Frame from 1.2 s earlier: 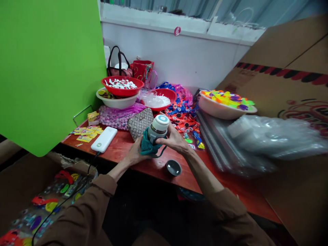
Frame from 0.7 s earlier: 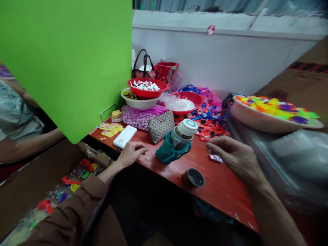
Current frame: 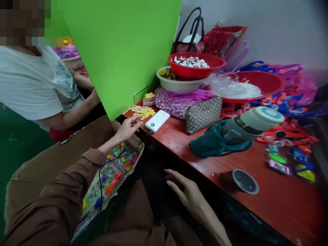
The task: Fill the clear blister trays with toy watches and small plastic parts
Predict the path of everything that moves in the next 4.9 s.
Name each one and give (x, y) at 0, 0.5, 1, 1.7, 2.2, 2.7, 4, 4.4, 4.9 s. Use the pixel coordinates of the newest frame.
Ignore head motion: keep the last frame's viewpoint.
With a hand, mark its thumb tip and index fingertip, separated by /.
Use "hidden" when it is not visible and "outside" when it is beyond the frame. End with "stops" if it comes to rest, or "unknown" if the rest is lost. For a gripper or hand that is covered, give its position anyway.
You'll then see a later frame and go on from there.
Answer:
left hand: (143, 123)/(144, 117) (136, 139)/(139, 139) (135, 138)/(136, 139) (167, 102)/(167, 99) (168, 95)/(169, 99) (169, 96)/(170, 98) (217, 141)/(224, 120) (214, 139)/(224, 114) (216, 151)/(231, 121)
right hand: (169, 182)/(164, 171) (135, 167)/(126, 165) unknown

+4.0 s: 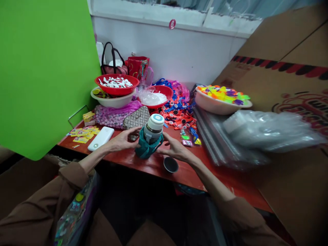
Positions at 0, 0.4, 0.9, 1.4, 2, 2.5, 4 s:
thermos in teal sleeve: (150, 137) (150, 138) (151, 136) (150, 133) (155, 124) (158, 128) (157, 128)
small dark cup: (170, 165) (170, 165) (170, 165) (170, 165) (170, 165) (170, 165) (178, 166)
left hand: (142, 146)/(144, 127) (139, 146)/(142, 123) (144, 154)/(148, 127) (157, 139)/(149, 119) (165, 126)/(151, 102) (162, 140)/(149, 111) (163, 166)/(165, 155)
right hand: (157, 151)/(155, 136) (156, 149)/(153, 129) (153, 150)/(155, 125) (150, 135)/(154, 105) (159, 120)/(163, 94) (177, 144)/(179, 125) (174, 173)/(178, 159)

